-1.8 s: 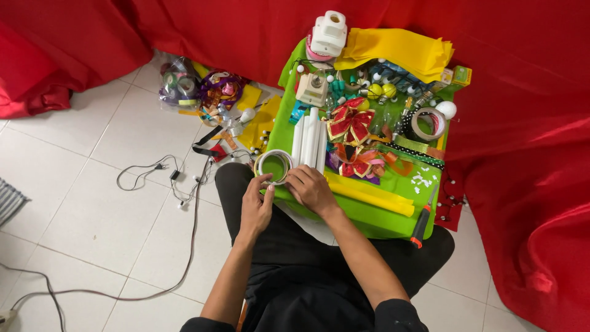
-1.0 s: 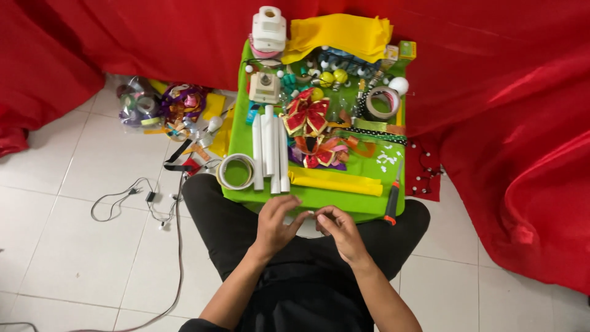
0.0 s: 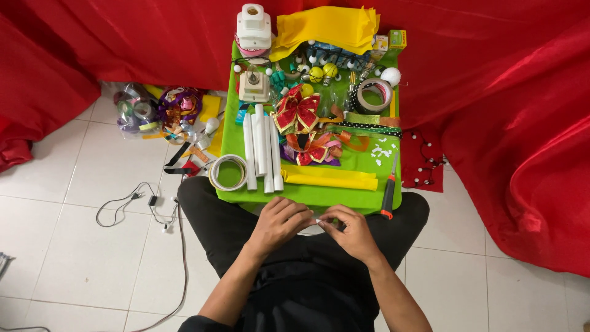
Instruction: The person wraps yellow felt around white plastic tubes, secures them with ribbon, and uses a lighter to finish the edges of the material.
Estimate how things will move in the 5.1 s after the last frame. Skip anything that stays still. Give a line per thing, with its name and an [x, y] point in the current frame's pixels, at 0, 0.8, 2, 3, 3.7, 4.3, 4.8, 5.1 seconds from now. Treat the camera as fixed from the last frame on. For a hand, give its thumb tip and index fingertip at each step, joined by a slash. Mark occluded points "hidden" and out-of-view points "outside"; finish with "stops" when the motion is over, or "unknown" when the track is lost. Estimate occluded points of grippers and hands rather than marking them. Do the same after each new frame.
small piece of white tape: [318, 220] [348, 189] [330, 176] stops
left hand: [314, 216]/[311, 212] [320, 192]/[322, 181] [314, 189]/[327, 183] stops
right hand: [319, 225]/[320, 221] [347, 192]/[349, 188] [332, 180]/[332, 176] [330, 180]/[330, 176] [332, 174]/[333, 173] [327, 176]/[335, 173] [329, 176]/[345, 177] [329, 174]/[351, 175]

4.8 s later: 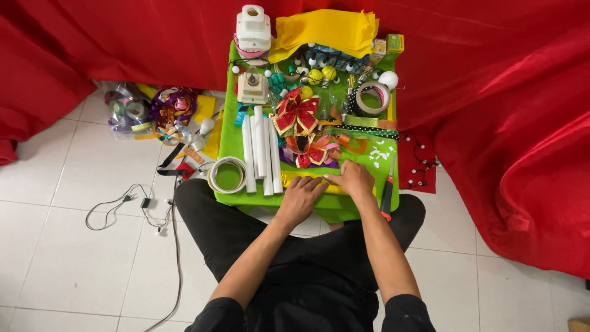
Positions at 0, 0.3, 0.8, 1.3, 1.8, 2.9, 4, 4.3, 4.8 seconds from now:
rolled yellow felt piece: [329, 186] [330, 186] [331, 186] [325, 186] [308, 192] [308, 200] [286, 195] [295, 195] [306, 199]
small piece of white tape: [327, 176] [328, 177] [329, 177] [329, 180] [322, 191] hidden [301, 189] [314, 195] hidden
left hand: [314, 189]/[327, 185] [314, 189]/[326, 186] [316, 189]/[327, 185] [315, 210]/[323, 202] [314, 201]/[314, 192] [314, 207]/[314, 200] [288, 208]/[292, 196] [304, 208]/[303, 200] [318, 215]/[317, 207]
right hand: [329, 178]/[345, 178] [329, 175]/[350, 176] [334, 184]/[346, 176] [337, 198]/[338, 189] [318, 216]/[325, 207] [321, 200]/[319, 202] [322, 220]/[324, 210] [324, 218]/[330, 200] [321, 205]/[334, 191]

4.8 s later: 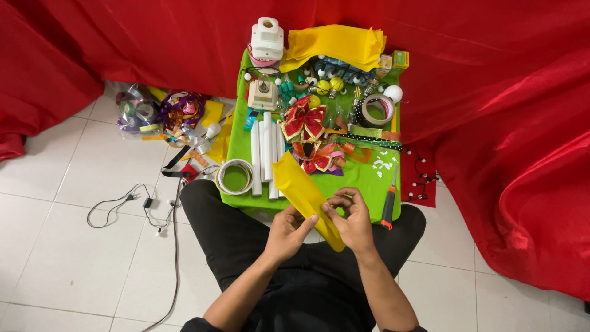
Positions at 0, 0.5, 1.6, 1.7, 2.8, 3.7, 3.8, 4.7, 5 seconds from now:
small piece of white tape: hidden hidden hidden hidden [324, 205] [325, 214] stops
right hand: [322, 208]/[336, 195] [324, 213]/[341, 195] [323, 207]/[336, 197] [323, 207]/[334, 196] [323, 214]/[331, 202] [327, 218]/[327, 216] [327, 217]/[328, 214] [326, 221]/[323, 216] [327, 219]/[324, 216]

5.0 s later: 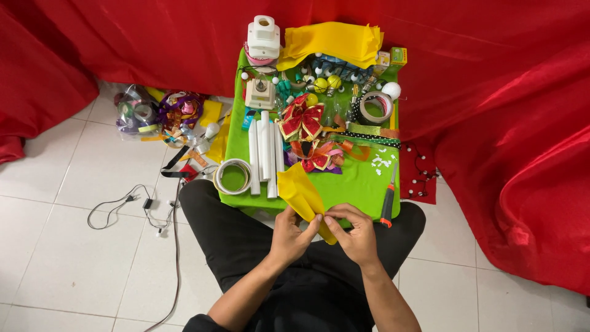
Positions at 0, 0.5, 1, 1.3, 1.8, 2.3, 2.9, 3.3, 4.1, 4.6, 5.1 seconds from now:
rolled yellow felt piece: [309, 203] [309, 203] [287, 199] [284, 198] [295, 194] [308, 197] [329, 187] stops
small piece of white tape: [323, 217] [324, 216] [368, 176] [391, 163] hidden hidden hidden hidden hidden hidden hidden
left hand: [321, 219]/[317, 209] [323, 218]/[318, 210] [301, 213]/[295, 204] [299, 211]/[293, 203] [305, 205]/[299, 197] [315, 197]/[309, 190] [312, 204]/[316, 199] [308, 191]/[314, 189] [307, 190]/[311, 187] stops
right hand: [325, 218]/[322, 216] [329, 216]/[326, 217] [372, 179]/[371, 178] [391, 166]/[391, 164] [355, 194]/[352, 184] [327, 225]/[323, 212] [352, 201]/[350, 190] [352, 201]/[351, 186] [351, 198]/[347, 192] stops

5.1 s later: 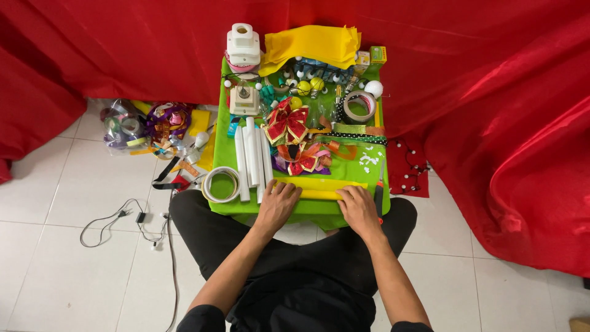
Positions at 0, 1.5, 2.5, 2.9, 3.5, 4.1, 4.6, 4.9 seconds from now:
left hand: [296, 196]/[298, 191] [310, 193]/[312, 194] [311, 197]/[307, 190] [311, 193]/[304, 190] [302, 195]/[301, 189] [301, 188]/[297, 193] [294, 190]/[294, 186] [296, 187]/[293, 186]
right hand: [340, 200]/[337, 193] [335, 185]/[332, 182] [340, 194]/[337, 190] [340, 195]/[333, 191] [345, 199]/[342, 193] stops

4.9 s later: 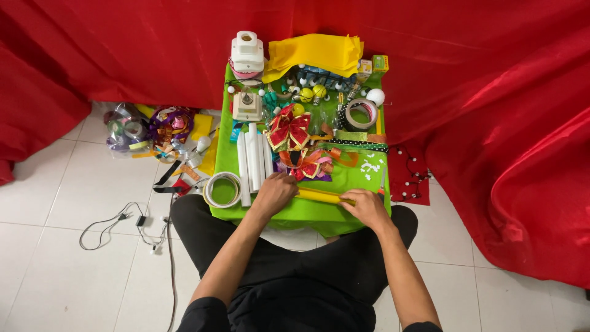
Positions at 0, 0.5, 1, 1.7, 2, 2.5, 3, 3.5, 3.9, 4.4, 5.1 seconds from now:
rolled yellow felt piece: [319, 196] [319, 194] [319, 194] [320, 197] [321, 197] [327, 188] [331, 206] [324, 208] stops
left hand: [296, 192]/[293, 190] [300, 196]/[298, 190] [301, 195]/[298, 190] [301, 198]/[310, 186] [306, 200]/[313, 188] [309, 202]/[311, 188] [326, 236]/[323, 207] [324, 237]/[325, 216] [323, 233]/[323, 207] [322, 232]/[321, 203] [320, 232]/[317, 204]
right hand: [344, 205]/[342, 199] [344, 204]/[341, 199] [344, 204]/[341, 198] [346, 205]/[342, 198] [345, 205]/[341, 197] [362, 195]/[379, 188] [326, 226]/[335, 206] [321, 226]/[327, 206] [322, 222]/[327, 205] stops

